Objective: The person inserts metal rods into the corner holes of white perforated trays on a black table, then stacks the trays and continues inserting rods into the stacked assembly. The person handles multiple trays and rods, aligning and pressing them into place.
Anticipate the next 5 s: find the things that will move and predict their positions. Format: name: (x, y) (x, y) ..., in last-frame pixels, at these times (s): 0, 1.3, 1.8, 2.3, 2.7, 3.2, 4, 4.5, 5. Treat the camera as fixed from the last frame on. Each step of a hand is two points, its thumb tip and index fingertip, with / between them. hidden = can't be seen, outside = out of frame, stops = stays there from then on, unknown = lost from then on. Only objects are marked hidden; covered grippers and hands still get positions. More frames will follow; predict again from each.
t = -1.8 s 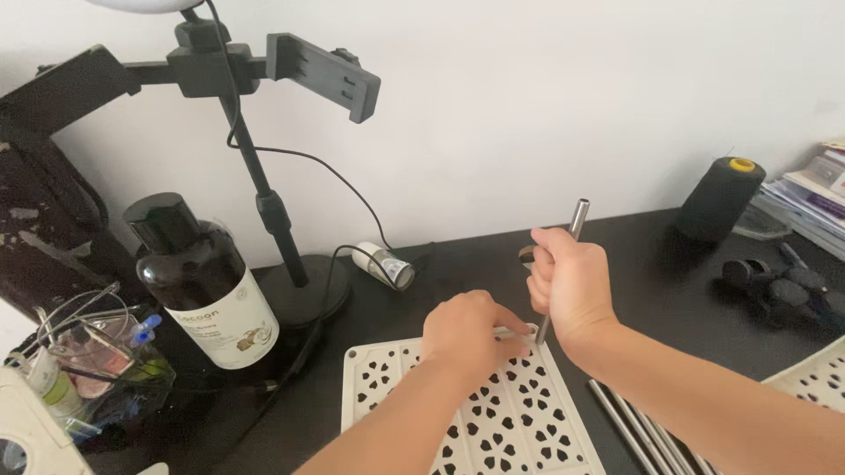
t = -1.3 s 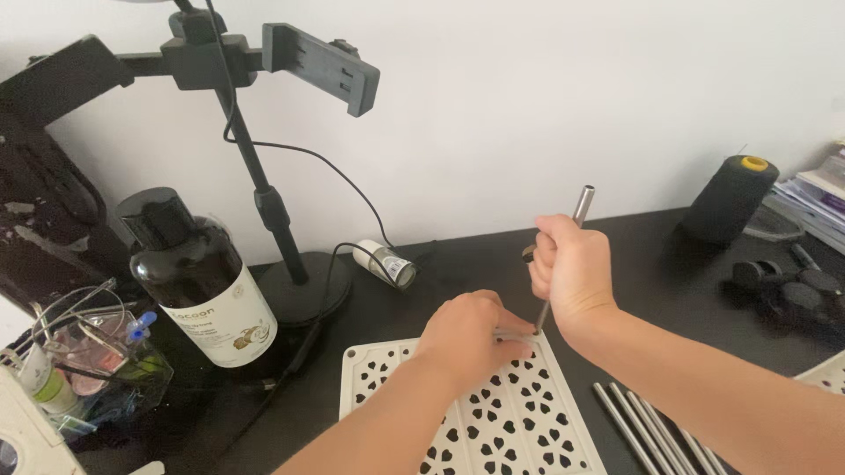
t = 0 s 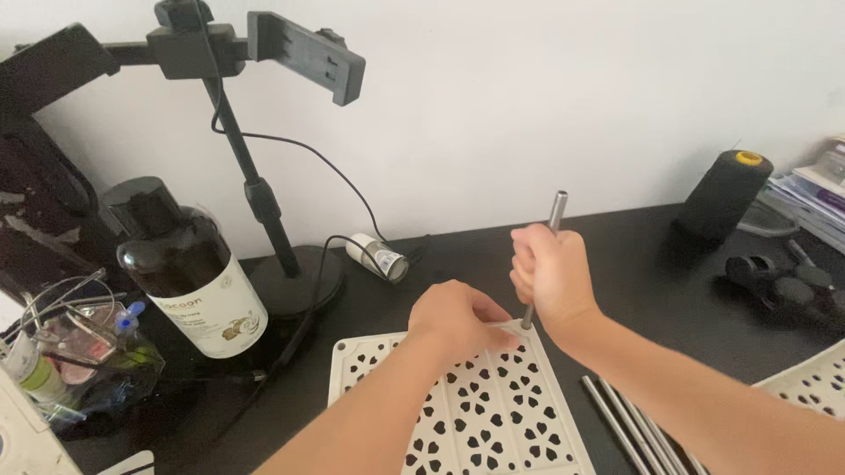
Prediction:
white perforated tray: (473, 417) (466, 415) (462, 407) (460, 410) (457, 410) (460, 410) (465, 413) (463, 408) (459, 407)
right hand: (518, 231)/(552, 265) (522, 248)/(530, 298) (501, 258)/(540, 284) (525, 256)/(534, 294) (506, 258)/(539, 290) (523, 206)/(518, 245) (548, 200)/(581, 251) (532, 190)/(566, 229) (546, 219)/(577, 261)

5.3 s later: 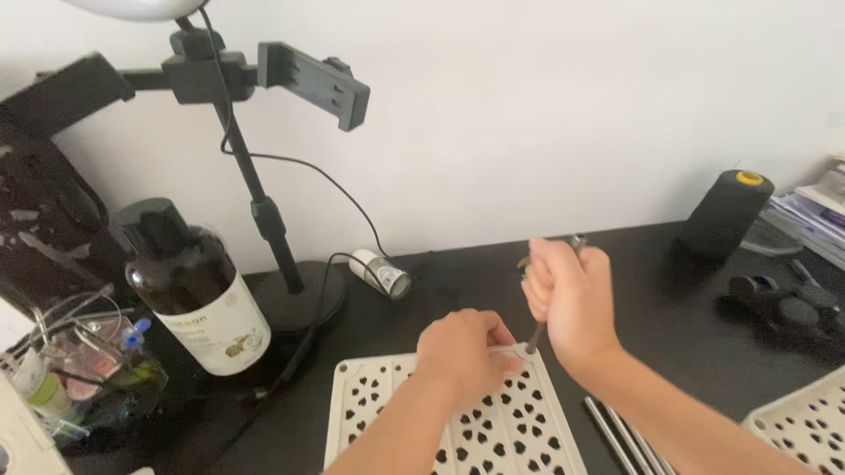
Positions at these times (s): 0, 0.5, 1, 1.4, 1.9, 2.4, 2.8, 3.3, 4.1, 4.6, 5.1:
white perforated tray: (469, 430) (465, 435) (463, 441) (464, 446) (465, 468) outside outside outside outside outside outside
metal rod: (554, 293) (574, 293) (540, 283) (540, 287) (540, 282) (539, 272) (542, 275) (536, 266) (487, 284) (491, 303) (519, 380)
left hand: (515, 370)/(502, 356) (514, 370)/(498, 352) (513, 373)/(501, 360) (513, 374)/(499, 359) (510, 369)/(497, 351) (512, 356)/(499, 336) (510, 354)/(497, 333) (513, 360)/(500, 335) (480, 357)/(496, 341) (458, 358)/(479, 355) (433, 432)/(445, 403)
right hand: (542, 240)/(575, 283) (555, 255)/(579, 304) (510, 263)/(555, 290) (523, 262)/(535, 296) (507, 257)/(547, 289) (508, 273)/(533, 310) (513, 275)/(513, 302) (506, 281)/(543, 310) (478, 299)/(486, 322) (479, 322)/(500, 356) (507, 395)/(533, 434)

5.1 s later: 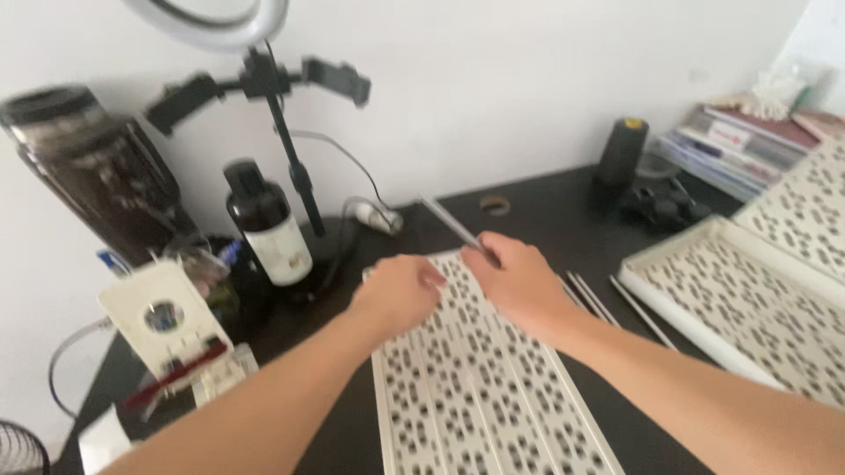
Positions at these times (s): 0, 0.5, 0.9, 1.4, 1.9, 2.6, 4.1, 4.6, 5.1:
white perforated tray: (475, 376) (463, 397) (476, 393) (445, 386) (446, 390) (457, 371) (472, 333) stops
metal rod: (475, 244) (500, 299) (527, 298) (510, 266) (557, 295) (526, 236) (532, 216) (527, 209) (514, 219)
left hand: (427, 294)/(433, 281) (388, 339)/(342, 345) (403, 312)/(383, 327) (501, 288)/(475, 277) (542, 333)/(513, 315) (486, 313)/(490, 301) (494, 280)/(495, 266) stops
right hand: (469, 252)/(487, 276) (503, 318)/(510, 334) (517, 314)/(514, 327) (503, 267)/(478, 296) (537, 307)/(523, 320) (521, 240)/(506, 256) (508, 211)/(532, 235) (501, 208)/(525, 231) (493, 223)/(515, 241)

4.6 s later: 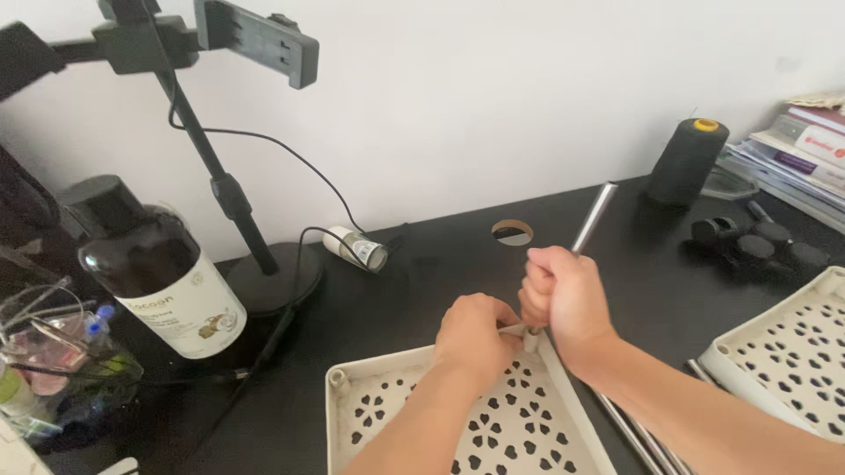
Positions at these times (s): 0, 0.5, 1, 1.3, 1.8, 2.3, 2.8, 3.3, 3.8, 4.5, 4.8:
white perforated tray: (482, 422) (481, 423) (480, 423) (474, 418) (472, 414) (484, 440) (473, 465) outside outside outside outside
metal rod: (572, 260) (551, 273) (553, 267) (539, 264) (550, 260) (527, 262) stops
metal rod: hidden hidden hidden hidden hidden hidden (624, 432) (621, 383) (616, 322) (248, 349) (274, 328)
left hand: (516, 348)/(516, 326) (513, 346)/(521, 328) (515, 345)/(519, 332) (516, 343)/(517, 332) (510, 348)/(513, 330) (514, 336)/(521, 297) (525, 352)/(517, 315) (509, 380)/(498, 339) (421, 400)/(430, 379) outside/(276, 392) (342, 459)/(321, 394)
right hand: (532, 255)/(568, 293) (518, 275)/(552, 306) (529, 227)/(543, 279) (516, 248)/(556, 285) (517, 247)/(568, 270) (577, 335)/(573, 321) (580, 381)/(601, 375) (583, 390)/(584, 376) (598, 310)/(618, 299) (213, 254)/(257, 348) (250, 248)/(280, 334)

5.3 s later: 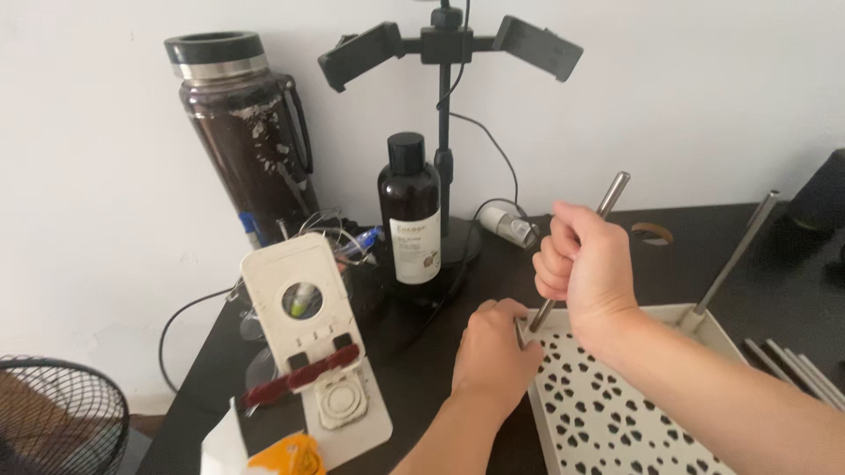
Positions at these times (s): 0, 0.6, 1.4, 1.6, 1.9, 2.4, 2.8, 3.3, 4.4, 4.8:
white perforated tray: (634, 402) (626, 387) (627, 392) (639, 401) (650, 408) (674, 417) (675, 431) (679, 434) outside outside
metal rod: (577, 253) (556, 244) (553, 257) (552, 246) (544, 269) (553, 260) (541, 264) (554, 262) (567, 251) (567, 251)
left hand: (535, 352)/(524, 317) (533, 342)/(524, 326) (539, 341)/(528, 321) (538, 331)/(530, 312) (537, 342)/(534, 334) (538, 318)/(532, 314) (533, 328)/(530, 327) (532, 331)/(519, 329) (763, 369)/(806, 359) (576, 400)/(612, 375)
right hand: (563, 204)/(593, 252) (542, 203)/(570, 248) (541, 218)/(568, 255) (535, 213)/(563, 249) (525, 241)/(555, 277) (533, 229)/(531, 260) (524, 227)/(541, 265) (519, 233)/(553, 262) (809, 353)/(808, 339) (775, 424)/(742, 380)

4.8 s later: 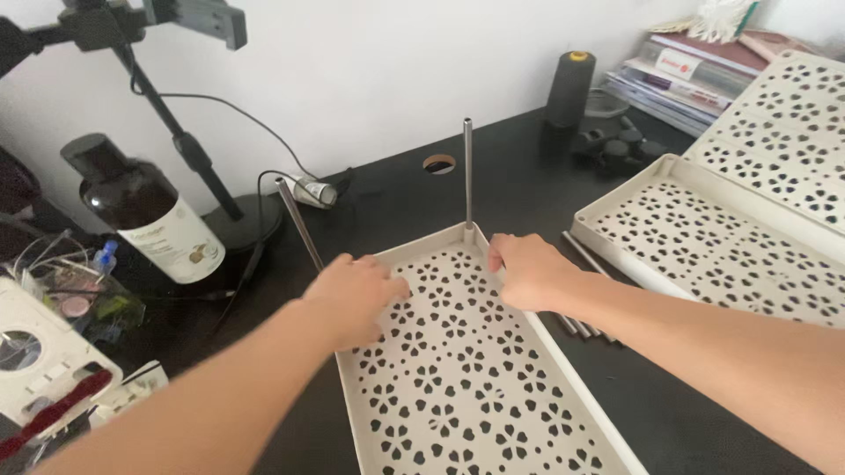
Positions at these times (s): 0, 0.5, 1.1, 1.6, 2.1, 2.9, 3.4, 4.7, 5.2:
white perforated tray: (462, 369) (441, 357) (453, 354) (457, 343) (484, 430) (443, 410) (435, 381) outside outside
metal rod: hidden hidden (570, 281) (564, 278) (558, 172) (424, 350) (404, 327) (418, 456) outside
left hand: (370, 333)/(400, 300) (370, 303)/(376, 291) (515, 245)/(524, 238) (519, 248)/(525, 233) (488, 253)/(492, 244) (369, 407)/(359, 384) (363, 376)/(345, 350) outside outside
right hand: (515, 294)/(497, 268) (492, 280)/(483, 257) (555, 256)/(561, 252) (540, 241)/(556, 236) (543, 118)/(540, 135) (374, 299)/(375, 327) (356, 261)/(377, 309) (383, 364)/(440, 453) (336, 411)/outside

